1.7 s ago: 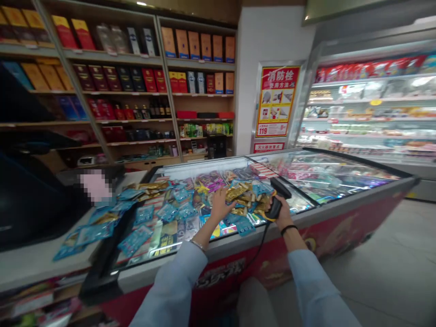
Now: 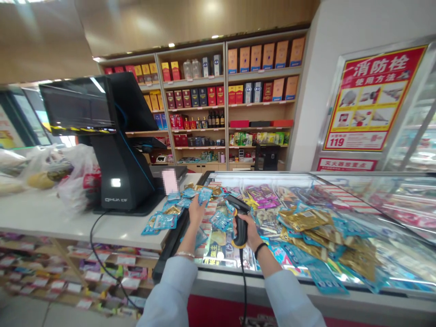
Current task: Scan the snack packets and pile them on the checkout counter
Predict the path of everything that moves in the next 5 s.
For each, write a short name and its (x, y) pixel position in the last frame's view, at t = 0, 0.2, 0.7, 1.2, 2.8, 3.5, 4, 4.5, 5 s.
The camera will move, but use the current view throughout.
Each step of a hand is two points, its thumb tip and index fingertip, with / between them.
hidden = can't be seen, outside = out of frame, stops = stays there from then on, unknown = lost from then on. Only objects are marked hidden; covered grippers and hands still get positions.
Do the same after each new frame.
black and yellow barcode scanner: (239, 221) (240, 222) (239, 222) (240, 222) (405, 258) (399, 258) (400, 257) (400, 256) (399, 253)
blue snack packet: (204, 195) (202, 196) (202, 195) (204, 197) (332, 216) (339, 225) stops
left hand: (206, 202)/(202, 197) (204, 200)/(201, 196) (204, 200)/(199, 195) (206, 201)/(201, 197) (325, 220)/(329, 210) (337, 231)/(329, 220) (331, 224)/(327, 219) (322, 224)/(322, 221) (246, 196)/(246, 193)
right hand: (238, 214)/(237, 222) (237, 215)/(235, 222) (236, 216)/(236, 223) (238, 215)/(236, 223) (410, 251)/(393, 248) (401, 251)/(388, 252) (403, 251)/(391, 254) (403, 252)/(391, 252) (401, 249)/(387, 243)

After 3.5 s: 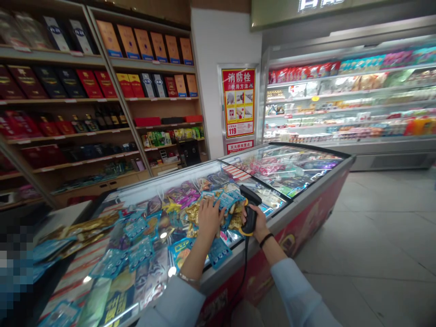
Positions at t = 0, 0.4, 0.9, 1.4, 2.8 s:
black and yellow barcode scanner: (250, 210) (250, 209) (250, 208) (246, 209) (142, 244)
left hand: (224, 208)/(220, 200) (219, 205)/(218, 200) (214, 207)/(215, 204) (133, 217)/(137, 213) unknown
right hand: (250, 204)/(246, 208) (251, 204)/(248, 208) (251, 205)/(248, 207) (246, 206)/(242, 205) (136, 238)/(137, 245)

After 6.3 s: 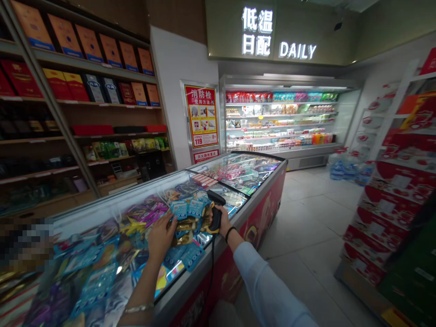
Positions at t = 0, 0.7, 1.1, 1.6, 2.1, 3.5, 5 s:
black and yellow barcode scanner: (216, 211) (178, 218) (99, 266) (55, 311) (54, 316) (55, 315) (192, 212)
left hand: (175, 220)/(174, 216) (91, 245)/(97, 239) outside outside outside outside unknown
right hand: (212, 203)/(206, 207) (176, 216)/(174, 219) (95, 263)/(93, 269) (43, 310)/(48, 322) (39, 312)/(45, 326) (38, 314)/(46, 321) (192, 207)/(188, 211)

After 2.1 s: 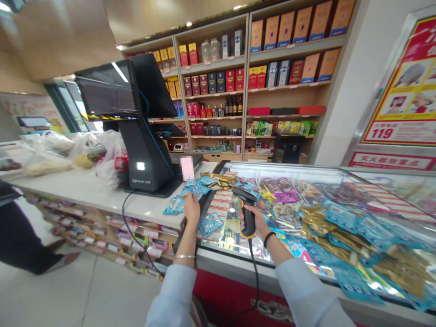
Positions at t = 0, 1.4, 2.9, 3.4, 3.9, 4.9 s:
black and yellow barcode scanner: (247, 213) (247, 213) (404, 238) outside (434, 266) outside
blue snack packet: (191, 191) (206, 181) hidden (330, 201) (337, 212) (343, 217)
left hand: (194, 194)/(195, 194) (205, 182)/(200, 177) unknown
right hand: (244, 205)/(243, 214) (244, 206)/(244, 211) (411, 232)/(391, 230) outside/(433, 260) outside/(420, 258) outside/(422, 261)

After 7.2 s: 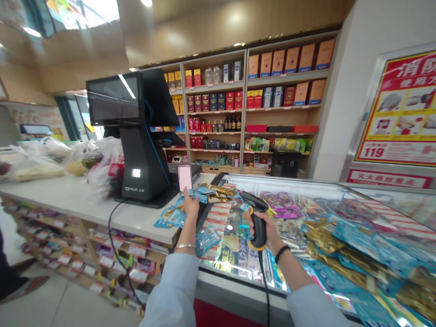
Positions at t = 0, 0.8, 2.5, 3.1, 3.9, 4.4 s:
black and yellow barcode scanner: (258, 221) (257, 217) (371, 233) outside outside outside
blue snack packet: (191, 194) (216, 186) (275, 198) (347, 226) (350, 228) (351, 230)
left hand: (198, 196)/(187, 186) (211, 191)/(202, 181) (268, 200)/(267, 198) (343, 225)/(336, 222) (365, 235)/(347, 216) (356, 228)/(342, 219)
right hand: (254, 211)/(253, 220) (254, 210)/(253, 215) (372, 220)/(362, 225) outside outside outside

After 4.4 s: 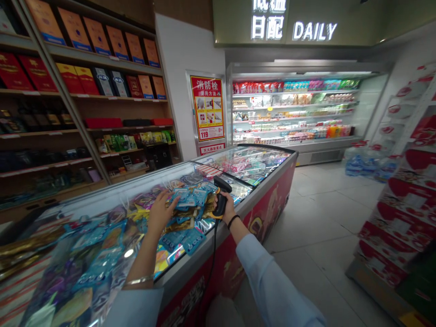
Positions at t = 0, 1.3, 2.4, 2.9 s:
black and yellow barcode scanner: (221, 196) (82, 247) (76, 262) (74, 268)
left hand: (177, 198)/(175, 195) outside outside outside
right hand: (222, 193)/(219, 196) (74, 243)/(80, 245) (63, 258)/(70, 266) (58, 262)/(66, 267)

